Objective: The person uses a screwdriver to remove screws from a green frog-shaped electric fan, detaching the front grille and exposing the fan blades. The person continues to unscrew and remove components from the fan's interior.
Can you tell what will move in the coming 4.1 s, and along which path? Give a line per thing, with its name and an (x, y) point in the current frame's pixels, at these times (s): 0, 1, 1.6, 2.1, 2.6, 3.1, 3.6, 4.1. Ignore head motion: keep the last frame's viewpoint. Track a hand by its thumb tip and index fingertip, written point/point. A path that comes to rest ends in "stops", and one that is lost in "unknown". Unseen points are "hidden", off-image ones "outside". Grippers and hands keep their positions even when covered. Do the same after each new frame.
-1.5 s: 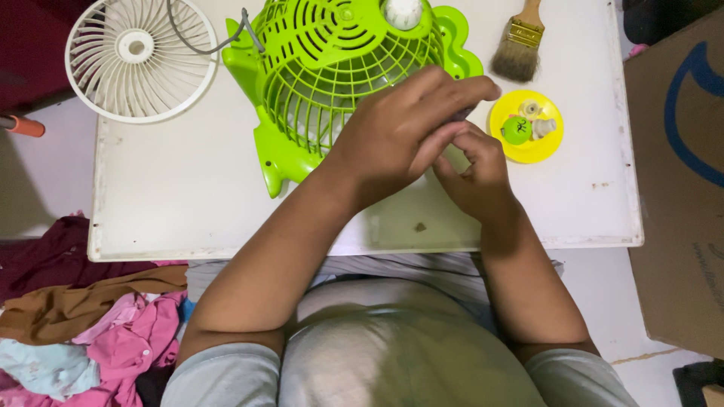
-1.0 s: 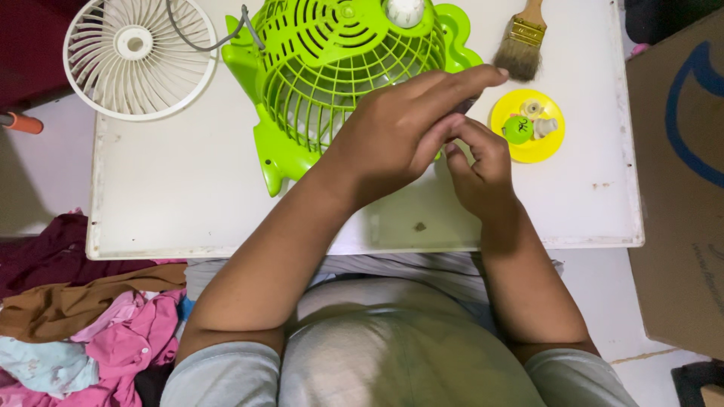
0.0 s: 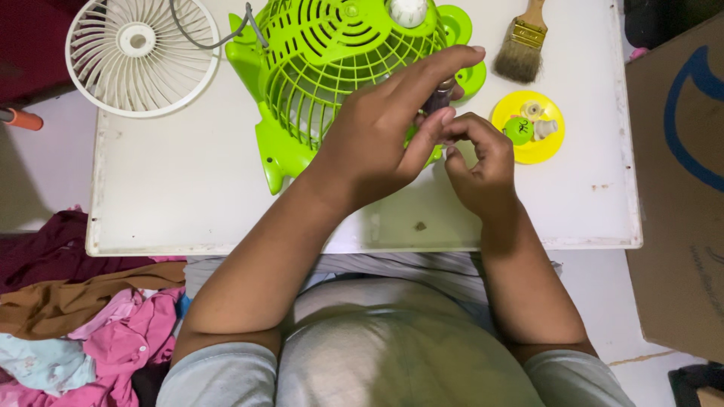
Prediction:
green frog-shaped fan: (348, 70) (348, 70) (348, 70) (348, 70) (354, 92) (334, 105) (278, 51) (322, 105)
clear-handled screwdriver: (439, 99) (545, 107) (580, 124) (593, 136) stops
left hand: (445, 110)/(466, 55) (377, 139)/(349, 76) (247, 117)/(212, 75) (266, 131)/(235, 76) (295, 183)/(259, 131) (263, 175)/(264, 137) (239, 148)/(221, 88) (217, 72)/(219, 40)
right hand: (452, 149)/(446, 136) (547, 153)/(541, 146) (588, 151)/(600, 146) (436, 195)/(438, 165) (432, 182)/(431, 156) (425, 188)/(416, 170) (423, 114)/(413, 72) (437, 26)/outside

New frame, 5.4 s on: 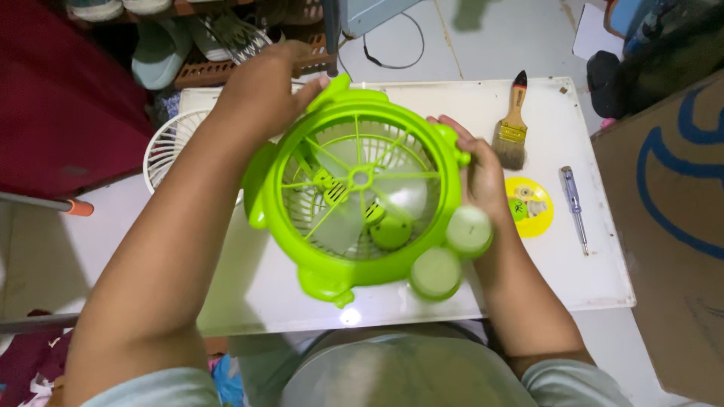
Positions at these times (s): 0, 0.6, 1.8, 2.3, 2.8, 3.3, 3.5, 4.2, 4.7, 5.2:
green frog-shaped fan: (360, 190) (362, 181) (350, 154) (346, 152) (369, 172) (343, 141) (362, 152) (381, 168) (384, 168) (388, 170)
clear-handled screwdriver: (575, 207) (575, 207) (575, 207) (575, 207) (561, 209) (603, 168) (547, 199) (463, 203) (451, 220) (449, 223)
left hand: (327, 90)/(312, 61) (421, 319)/(442, 227) (366, 247)/(392, 199) (364, 231)/(391, 191) (356, 198)/(370, 128) (342, 150)/(329, 92) (354, 167)/(359, 90) (361, 188)/(370, 99) (364, 209)/(379, 134) (368, 214)/(390, 139)
right hand: (463, 139)/(442, 117) (509, 190)/(466, 168) (481, 239)/(441, 214) (518, 216)/(505, 197) (570, 205)/(550, 187) (597, 196)/(600, 188) (563, 213)/(564, 207) (484, 210)/(487, 200) (471, 231)/(461, 223) (467, 232)/(454, 225)

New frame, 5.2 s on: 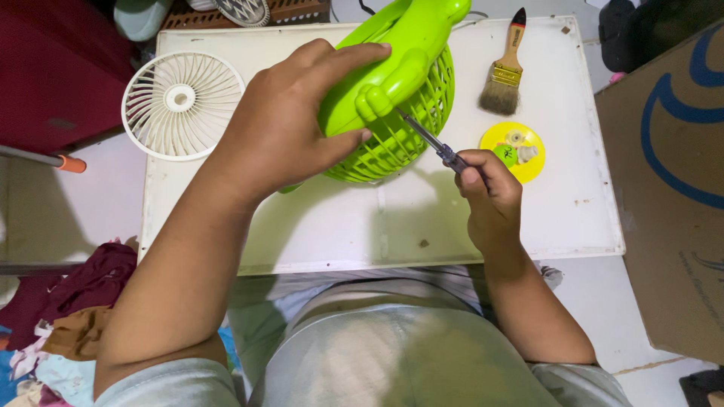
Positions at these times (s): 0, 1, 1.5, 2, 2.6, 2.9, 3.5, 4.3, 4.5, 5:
green frog-shaped fan: (382, 96) (376, 73) (370, 71) (365, 76) (370, 95) (369, 86) (387, 82) (400, 90) (400, 91) (410, 97)
clear-handled screwdriver: (446, 154) (447, 176) (452, 186) (448, 196) (441, 215) (463, 215) (456, 175) (433, 148) (430, 149) (419, 176)
left hand: (361, 139)/(381, 50) (369, 154)/(403, 72) (379, 164)/(418, 90) (380, 171)/(422, 107) (391, 186)/(426, 138) (380, 181)/(417, 133) (373, 100)/(365, 17) (369, 87)/(370, 8) (370, 90)/(373, 10) (382, 136)/(379, 45)
right hand: (466, 170)/(454, 166) (471, 188)/(449, 189) (476, 199)/(459, 198) (469, 210)/(454, 204) (455, 229)/(449, 213) (469, 226)/(464, 218) (463, 189)/(460, 177) (432, 154)/(434, 138) (428, 157)/(429, 139) (423, 182)/(429, 176)

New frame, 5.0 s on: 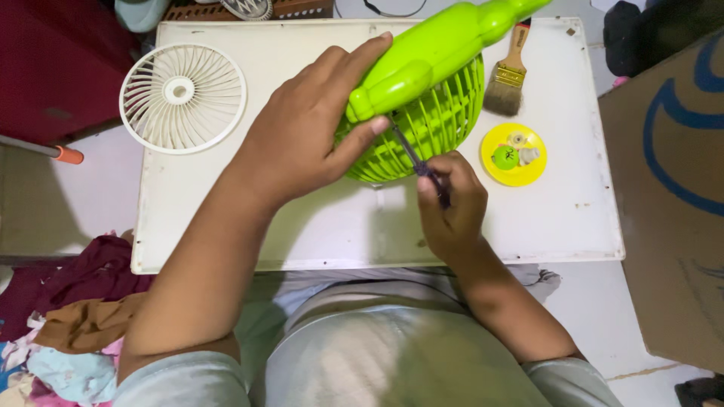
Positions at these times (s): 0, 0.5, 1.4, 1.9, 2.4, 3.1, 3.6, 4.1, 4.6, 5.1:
green frog-shaped fan: (413, 90) (398, 79) (370, 65) (366, 78) (333, 80) (330, 79) stops
clear-handled screwdriver: (421, 167) (429, 184) (428, 191) (450, 167) (372, 89) (327, 87) (322, 94) (316, 99) (307, 101) (303, 99)
left hand: (384, 129)/(383, 37) (405, 149)/(394, 58) (401, 167)/(396, 82) (324, 70)/(300, 6) (209, 37)/(243, 9) (213, 48)/(244, 12) stops
right hand: (424, 178)/(429, 172) (428, 195)/(431, 188) (426, 201)/(433, 188) (463, 188)/(481, 172) (399, 105)/(417, 85) (360, 96)/(367, 80) (353, 106)/(363, 90) (350, 114)/(357, 98) (341, 130)/(356, 107) (337, 129)/(350, 95)

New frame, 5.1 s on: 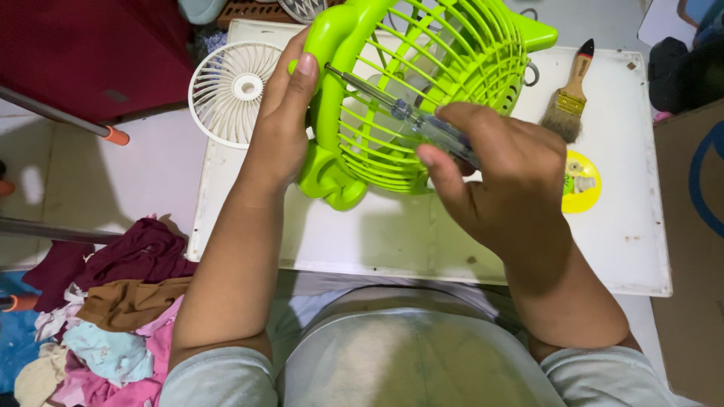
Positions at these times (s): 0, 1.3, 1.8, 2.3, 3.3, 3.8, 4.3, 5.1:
green frog-shaped fan: (407, 90) (414, 96) (417, 96) (430, 93) (424, 97) (433, 103) (424, 98) (429, 86)
clear-handled screwdriver: (409, 115) (421, 114) (433, 120) (574, 191) (505, 196) stops
left hand: (307, 55)/(333, 21) (315, 61)/(341, 25) (319, 62)/(345, 30) (372, 103)/(361, 46) (444, 221)/(469, 135) (446, 230)/(476, 163) (444, 220)/(471, 153) (439, 215)/(459, 143)
right hand: (422, 145)/(448, 115) (429, 143)/(461, 110) (456, 138)/(483, 123) (573, 196)/(576, 184) (471, 194)/(444, 181) (483, 212)/(458, 205) (530, 196)/(519, 201) (532, 223)/(533, 214)

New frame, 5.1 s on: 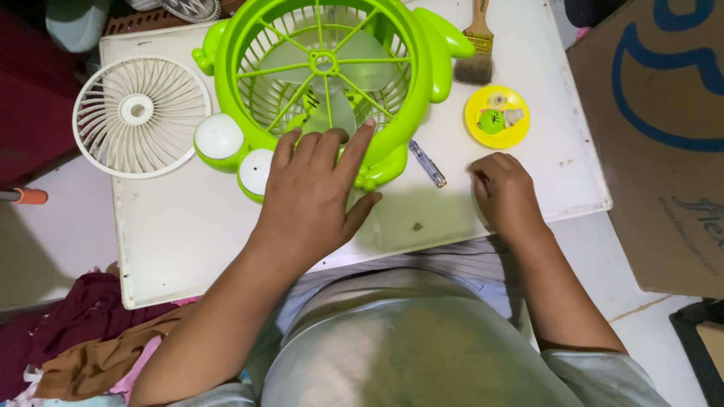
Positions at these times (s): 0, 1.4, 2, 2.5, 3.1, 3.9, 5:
green frog-shaped fan: (324, 74) (329, 86) (299, 122) (277, 132) (288, 124) (289, 128) (297, 123)
clear-handled screwdriver: (424, 162) (429, 171) (476, 166) (454, 107) (304, 127) (307, 137) (305, 85)
left hand: (375, 199)/(370, 124) (382, 243)/(352, 160) (320, 267)/(264, 180) (273, 244)/(212, 177) (248, 227)/(201, 147) (258, 237)/(224, 165) (282, 244)/(259, 177)
right hand: (476, 178)/(474, 170) (458, 159)/(459, 136) (490, 183)/(489, 168) (519, 118)/(533, 101) (331, 146)/(327, 126) (334, 158)/(333, 150) (441, 94)/(441, 87)

